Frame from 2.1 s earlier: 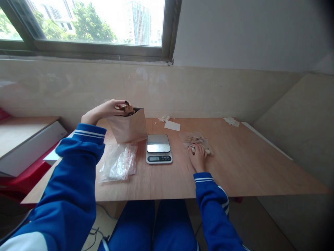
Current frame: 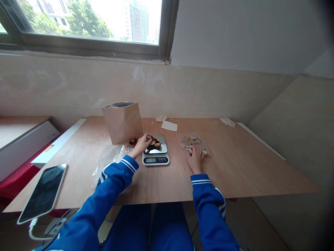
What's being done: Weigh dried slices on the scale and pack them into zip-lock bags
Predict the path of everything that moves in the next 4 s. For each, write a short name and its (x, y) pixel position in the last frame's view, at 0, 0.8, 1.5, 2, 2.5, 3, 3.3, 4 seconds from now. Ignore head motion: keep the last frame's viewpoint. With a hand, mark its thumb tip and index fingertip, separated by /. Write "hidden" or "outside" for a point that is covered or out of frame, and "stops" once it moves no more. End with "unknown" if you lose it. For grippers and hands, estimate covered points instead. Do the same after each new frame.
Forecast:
left hand: (153, 140)/(152, 138) (151, 141)/(150, 140) (140, 137)/(142, 136) (137, 141)/(141, 139) (145, 140)/(145, 137) (148, 146)/(147, 145) (149, 146)/(147, 146) (129, 152)/(129, 150)

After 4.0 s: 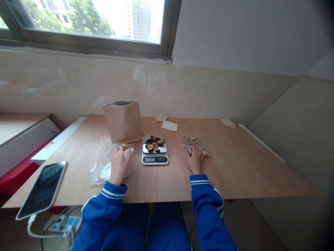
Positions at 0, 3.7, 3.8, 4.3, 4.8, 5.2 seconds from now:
brown paper pouch: (123, 122) (130, 134) (129, 132) (124, 122) stops
round brown dried slice: (156, 148) (156, 148) (156, 148) (158, 147) (178, 142) (176, 146)
pale dried slice: hidden hidden (132, 125) (127, 101) (158, 143) (157, 145)
left hand: (129, 151)/(128, 149) (132, 128)/(134, 129) (129, 124)/(132, 125) (125, 107)/(125, 102) (155, 145)/(155, 143) (158, 145)/(161, 146)
right hand: (188, 149)/(188, 146) (187, 149)/(190, 142) (184, 149)/(185, 142) (163, 155)/(160, 150) (178, 148)/(176, 147) (177, 149)/(175, 149)

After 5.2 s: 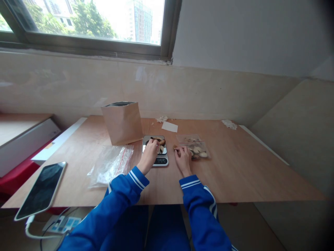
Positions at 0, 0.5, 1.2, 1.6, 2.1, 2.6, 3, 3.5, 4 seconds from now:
pale dried slice: (157, 146) (157, 148) (157, 148) (157, 148) (157, 148) (157, 148) (158, 150) (143, 143) hidden
clear zip-lock bag: hidden hidden (110, 167) (108, 167) (136, 159) (131, 150) (136, 148) (136, 150) (133, 152)
left hand: (158, 146)/(160, 147) (140, 146)/(144, 145) (113, 167)/(110, 165) (111, 167)/(109, 170) (129, 168)/(127, 169) (125, 149)/(124, 154) (130, 145)/(129, 151) (130, 146)/(131, 150) (127, 147)/(128, 152)
right hand: (177, 150)/(175, 150) (177, 152)/(174, 152) (178, 152)/(174, 152) (179, 151)/(175, 150) (146, 161)/(144, 170) (159, 154)/(157, 148) (162, 154)/(159, 150) (146, 142)/(148, 139) (150, 152)/(147, 147)

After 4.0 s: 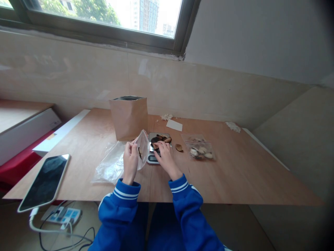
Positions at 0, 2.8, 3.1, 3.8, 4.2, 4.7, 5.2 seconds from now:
handful of dried slices: (161, 140) (140, 155) (140, 154) (141, 151) stops
right hand: (157, 150)/(154, 145) (160, 140)/(156, 137) (147, 139)/(144, 138) (154, 136)/(149, 130) (166, 147)/(166, 140) (140, 147)/(138, 141) (146, 152)/(148, 138)

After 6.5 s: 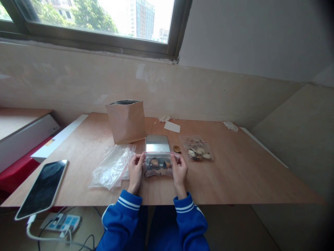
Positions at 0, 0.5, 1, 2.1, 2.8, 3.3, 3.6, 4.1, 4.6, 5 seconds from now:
handful of dried slices: (158, 165) (159, 164) (159, 165) (160, 167) (160, 167) (159, 168) (159, 168) (159, 168) (154, 171) (152, 171)
clear zip-lock bag: (158, 164) (159, 163) (159, 165) (160, 166) (160, 166) (159, 166) (159, 167) (159, 166) (154, 169) (153, 169)
left hand: (144, 155)/(146, 157) (144, 154)/(145, 154) (144, 155)/(145, 156) (146, 157)/(146, 156) (150, 158)/(150, 157) (151, 159)/(151, 158) (152, 159)/(152, 158) stops
right hand: (173, 156)/(172, 155) (178, 158)/(173, 157) (178, 158)/(175, 157) (175, 157)/(173, 157) (172, 158)/(170, 157) (171, 158)/(169, 158) (168, 159)/(168, 158) (169, 157)/(169, 154) (155, 158)/(154, 162) (156, 158)/(154, 162)

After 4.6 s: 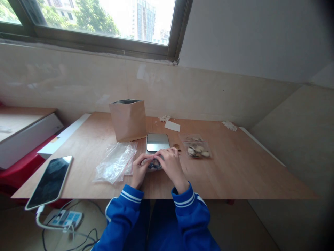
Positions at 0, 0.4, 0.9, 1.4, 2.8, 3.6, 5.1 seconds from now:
brown paper pouch: (128, 121) (128, 121) (128, 121) (128, 121) (128, 121) (128, 121) (133, 142)
handful of dried slices: (154, 165) (153, 165) (154, 166) (154, 165) (208, 159) (203, 161) (203, 161)
round brown dried slice: (177, 146) (177, 146) (177, 146) (177, 146) (177, 146) (162, 141) (159, 143)
clear zip-lock bag: (155, 164) (153, 164) (154, 164) (154, 164) (207, 158) (203, 158) (203, 158)
left hand: (152, 158)/(153, 158) (151, 158)/(152, 157) (151, 157)/(151, 157) (142, 154)/(149, 157) (148, 155)/(153, 164) (126, 109)/(124, 99) (128, 152)/(129, 149)
right hand: (156, 154)/(155, 158) (157, 154)/(154, 158) (159, 155)/(156, 159) (163, 155)/(160, 159) (192, 152)/(195, 147) (165, 141)/(160, 138) (127, 146)/(125, 143)

